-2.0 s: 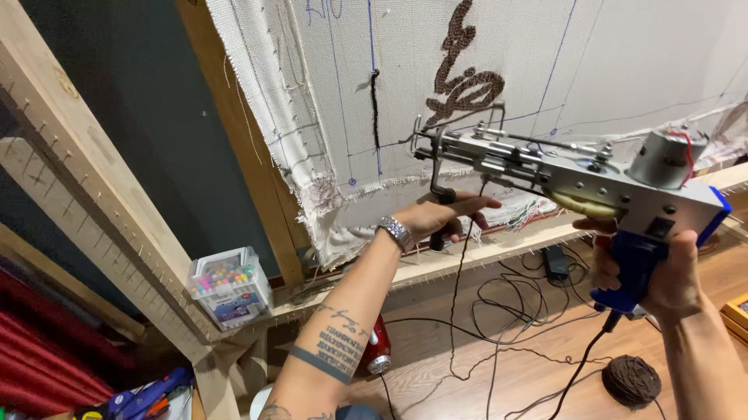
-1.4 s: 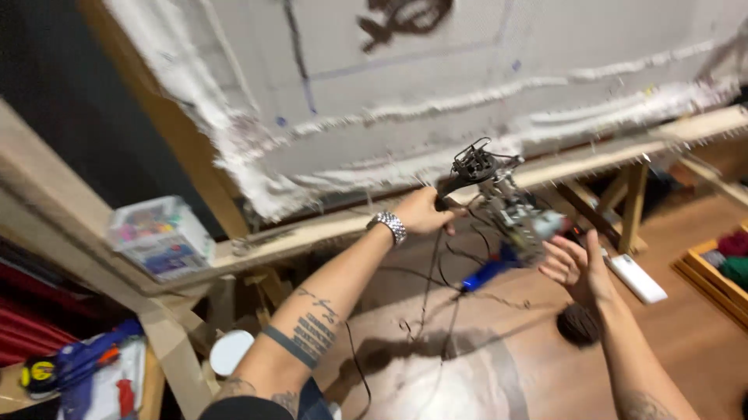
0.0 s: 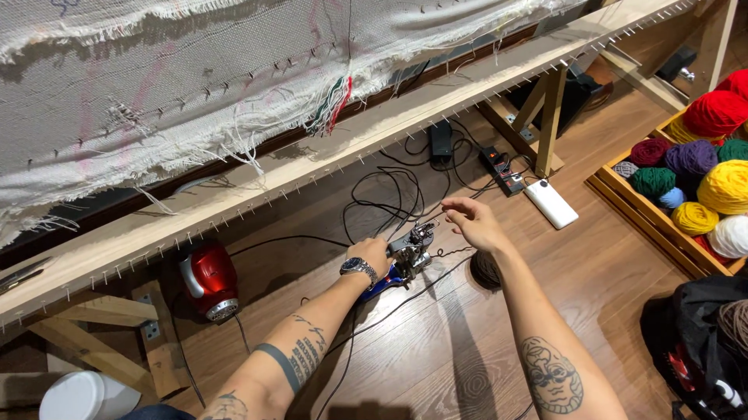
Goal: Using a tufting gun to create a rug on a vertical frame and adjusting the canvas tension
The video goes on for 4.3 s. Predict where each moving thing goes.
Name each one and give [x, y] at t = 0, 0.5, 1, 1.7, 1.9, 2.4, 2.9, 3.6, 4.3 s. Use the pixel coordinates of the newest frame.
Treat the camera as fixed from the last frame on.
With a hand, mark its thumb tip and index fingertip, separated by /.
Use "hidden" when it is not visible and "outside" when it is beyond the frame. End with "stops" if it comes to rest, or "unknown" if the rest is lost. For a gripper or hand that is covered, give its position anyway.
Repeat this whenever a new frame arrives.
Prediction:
blue and silver tufting gun: [407, 254] [406, 260] [363, 287] stops
white tufting canvas: [210, 93] [210, 93] [210, 93] outside outside outside outside outside outside
left hand: [391, 258]/[382, 253] [394, 268]/[383, 257] [231, 242]/[235, 237] outside outside unknown
right hand: [450, 213]/[444, 200] [424, 207]/[423, 199] [296, 162]/[302, 151] outside unknown

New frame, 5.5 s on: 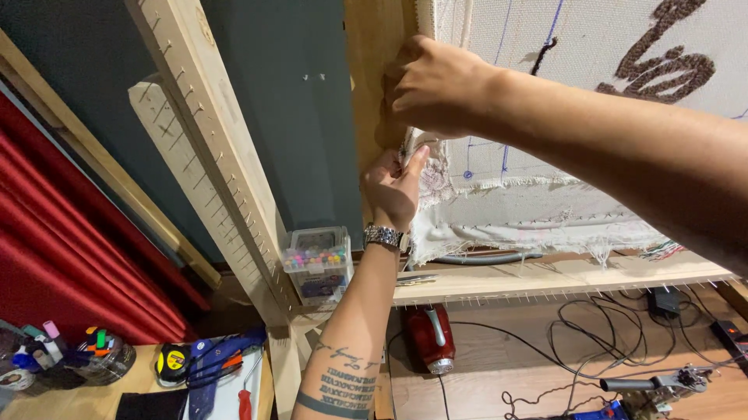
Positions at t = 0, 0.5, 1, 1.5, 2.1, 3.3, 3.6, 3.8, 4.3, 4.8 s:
white tufting canvas: [573, 192] [581, 197] [582, 131] [582, 129] [628, 137] [632, 86] [626, 92] stops
left hand: [422, 147]/[418, 170] [423, 149]/[421, 172] [425, 153]/[411, 170] [425, 149]/[410, 166] [457, 127]/[419, 130] [448, 117]/[427, 142] [436, 119]/[422, 140] [438, 114]/[424, 133] [458, 108]/[434, 123] [452, 95]/[429, 115]
right hand: [418, 116]/[424, 116] [420, 114]/[423, 118] [442, 159]/[445, 148] [443, 150]/[445, 143] [445, 157]/[445, 149] [465, 128]/[459, 152] [460, 121]/[457, 151] [460, 114]/[457, 150] [455, 99]/[457, 95] [460, 93]/[457, 90]

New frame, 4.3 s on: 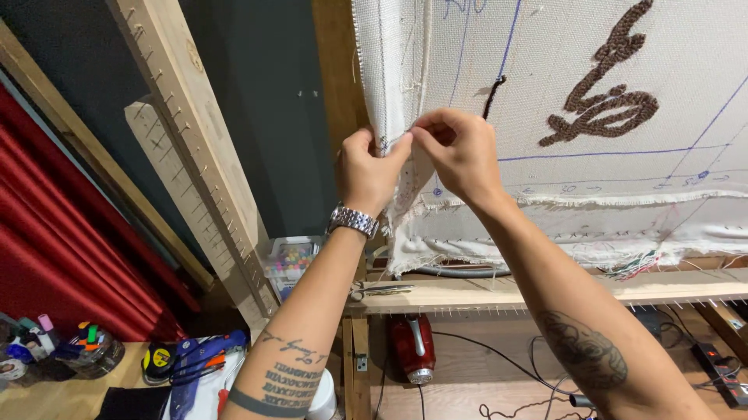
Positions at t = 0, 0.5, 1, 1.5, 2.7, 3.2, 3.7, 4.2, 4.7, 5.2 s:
left hand: [413, 138]/[393, 150] [410, 126]/[391, 142] [399, 125]/[389, 138] [403, 125]/[388, 133] [404, 112]/[382, 130] [394, 106]/[380, 122] [396, 107]/[380, 124] [394, 104]/[379, 120] [397, 101]/[376, 128] [419, 74]/[378, 99]
right hand: [411, 130]/[413, 127] [414, 125]/[412, 122] [411, 125]/[411, 120] [415, 124]/[415, 118] [413, 124]/[415, 119] [407, 118]/[409, 120] [413, 97]/[413, 96] [411, 93]/[415, 94] [405, 91]/[406, 96] [412, 84]/[415, 101]

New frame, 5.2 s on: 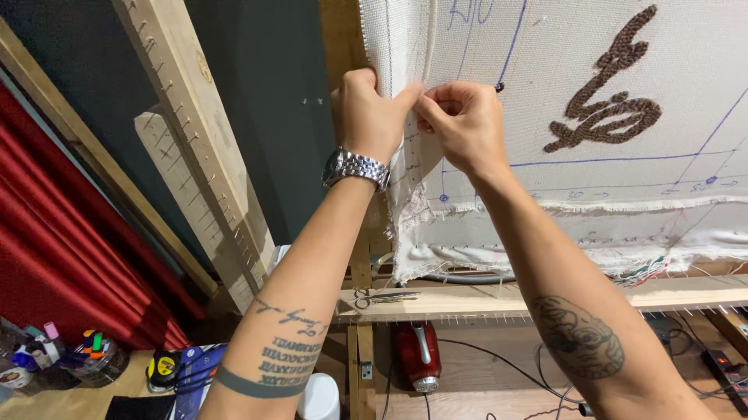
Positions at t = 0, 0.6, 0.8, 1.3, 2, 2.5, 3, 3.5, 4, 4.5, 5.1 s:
white tufting canvas: [559, 138] [562, 137] [559, 135] [550, 136] [590, 119] [605, 111] [594, 117] [579, 116] stops
left hand: [421, 86]/[382, 110] [412, 86]/[381, 110] [408, 86]/[387, 110] [405, 85]/[380, 110] [422, 68]/[379, 80] [415, 66]/[383, 78] [403, 67]/[375, 83] [404, 65]/[380, 82] [388, 87]/[335, 40] [450, 159]/[467, 105] [479, 198]/[488, 136]
right hand: [415, 95]/[417, 112] [412, 97]/[416, 108] [411, 98]/[414, 106] [411, 86]/[410, 110] [422, 72]/[421, 65] [424, 75]/[423, 66] [420, 73]/[419, 67] [414, 77]/[415, 67] [413, 88]/[419, 71] [479, 120]/[527, 67] [544, 169]/[569, 124]

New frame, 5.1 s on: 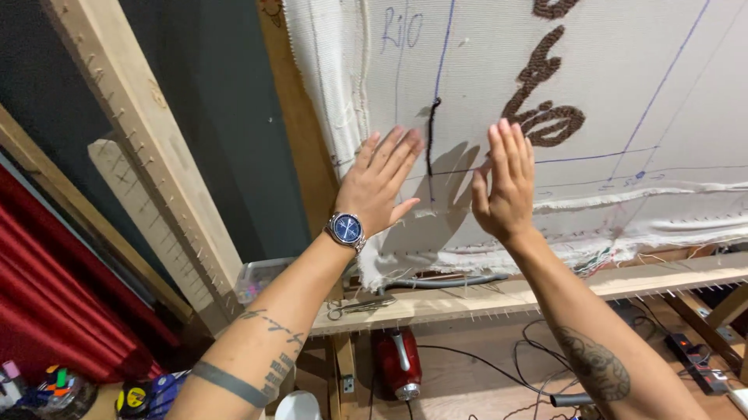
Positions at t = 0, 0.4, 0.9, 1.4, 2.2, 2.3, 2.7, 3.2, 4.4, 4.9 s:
left hand: [422, 199]/[423, 142] [433, 220]/[434, 164] [422, 211]/[428, 157] [413, 218]/[416, 167] outside outside outside outside unknown
right hand: [476, 170]/[491, 129] [472, 176]/[490, 136] [480, 160]/[496, 124] [466, 91]/[463, 91] [439, 43]/outside [453, 10]/outside outside outside outside unknown

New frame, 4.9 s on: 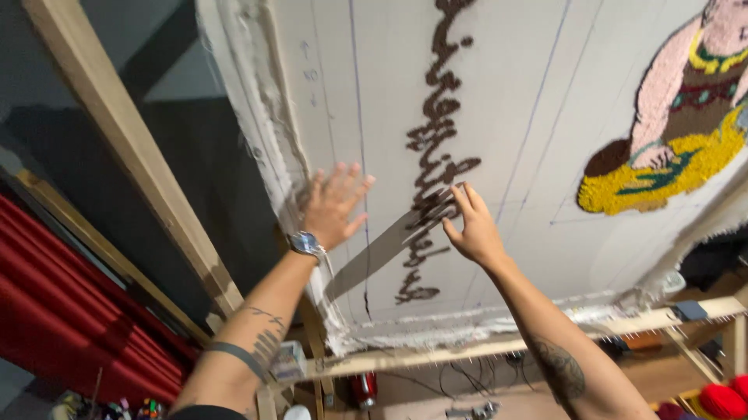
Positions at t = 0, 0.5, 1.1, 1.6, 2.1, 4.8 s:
white tufting canvas: [491, 175] [491, 175] [303, 101] [309, 109] [334, 86] [334, 92]
left hand: [366, 215]/[370, 179] [334, 168]/[328, 135] [232, 69]/[221, 79] [241, 82]/[231, 91] outside outside
right hand: [446, 221]/[452, 187] [362, 169]/[365, 132] [264, 121]/[270, 109] [276, 106]/[277, 100] outside outside

